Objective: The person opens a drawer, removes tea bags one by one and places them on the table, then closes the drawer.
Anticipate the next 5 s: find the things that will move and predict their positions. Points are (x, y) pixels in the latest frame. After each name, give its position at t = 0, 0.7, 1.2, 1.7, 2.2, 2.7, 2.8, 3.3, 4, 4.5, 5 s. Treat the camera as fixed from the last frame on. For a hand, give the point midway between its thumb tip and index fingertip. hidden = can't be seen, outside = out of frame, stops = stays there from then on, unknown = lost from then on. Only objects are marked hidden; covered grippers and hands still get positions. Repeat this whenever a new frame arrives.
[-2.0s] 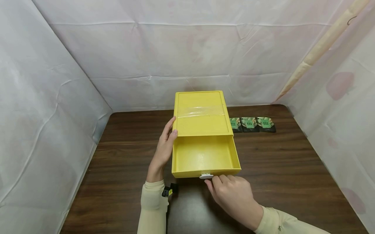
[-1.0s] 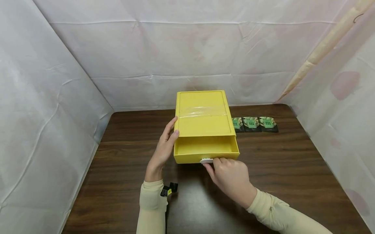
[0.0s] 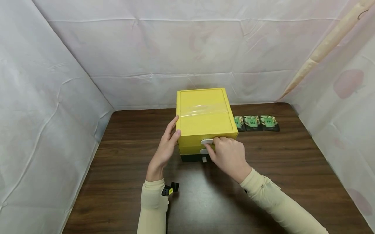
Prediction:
yellow plastic drawer with white handle: (200, 150) (200, 150) (204, 152) (205, 152) (206, 156) (208, 164) (208, 166) (209, 171) stops
red and black tea bag: hidden hidden hidden hidden hidden (227, 173) (227, 173) (227, 173) (227, 173) (221, 171) (219, 169)
right hand: (211, 149) (210, 159) (206, 160) (205, 160) (207, 166) (208, 179) (209, 182) (211, 191) (217, 184) (208, 168) (208, 171)

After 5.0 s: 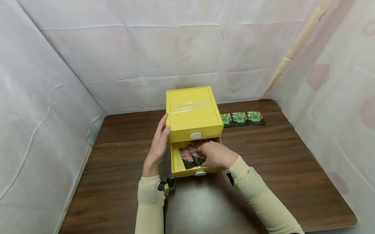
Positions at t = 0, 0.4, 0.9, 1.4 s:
red and black tea bag: (205, 156) (205, 155) (203, 153) (204, 148)
right hand: (198, 163) (202, 158) (198, 150) (203, 147)

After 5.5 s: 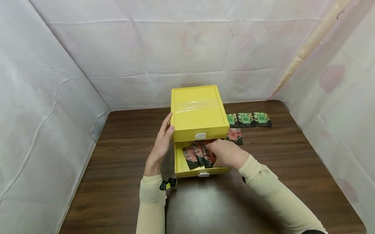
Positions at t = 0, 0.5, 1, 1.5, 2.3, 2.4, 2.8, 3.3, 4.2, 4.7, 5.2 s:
red and black tea bag: (211, 156) (209, 153) (207, 150) (208, 150) (248, 141) (251, 138) (252, 132) (247, 132) (249, 135) stops
right hand: (212, 162) (210, 158) (206, 151) (205, 153) (249, 144) (253, 140) (252, 134) (250, 133) (250, 138) (251, 140) (249, 126)

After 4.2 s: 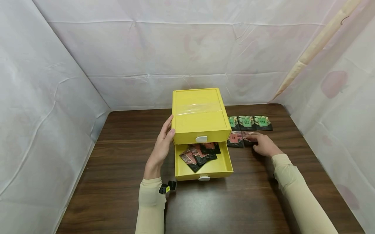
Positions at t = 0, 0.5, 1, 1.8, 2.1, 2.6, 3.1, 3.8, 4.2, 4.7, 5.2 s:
red and black tea bag: (210, 148) (210, 148) (210, 148) (210, 148) (210, 148) (208, 149) (208, 149) (208, 149) (223, 152) (264, 139) (272, 136)
right hand: (251, 141) (252, 143) (250, 130) (220, 150) (211, 162) (203, 151) (203, 148) (206, 152) (226, 153) (265, 139) (272, 137)

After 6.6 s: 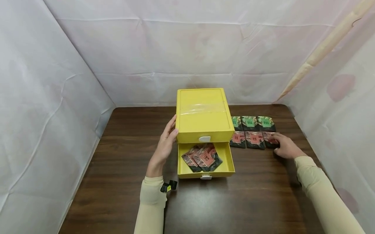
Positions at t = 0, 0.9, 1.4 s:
right hand: (274, 144) (258, 129) (229, 138)

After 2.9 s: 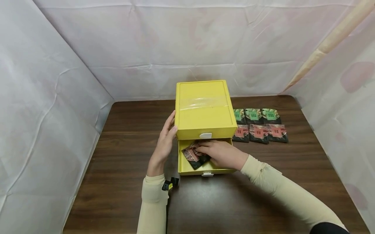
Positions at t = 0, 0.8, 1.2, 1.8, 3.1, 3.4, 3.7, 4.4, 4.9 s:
red and black tea bag: (205, 154) (211, 153) (247, 152) (256, 147) (240, 151) stops
right hand: (201, 153) (213, 154) (250, 152) (260, 148) (241, 151) (238, 152) (236, 155) (252, 136) (225, 152)

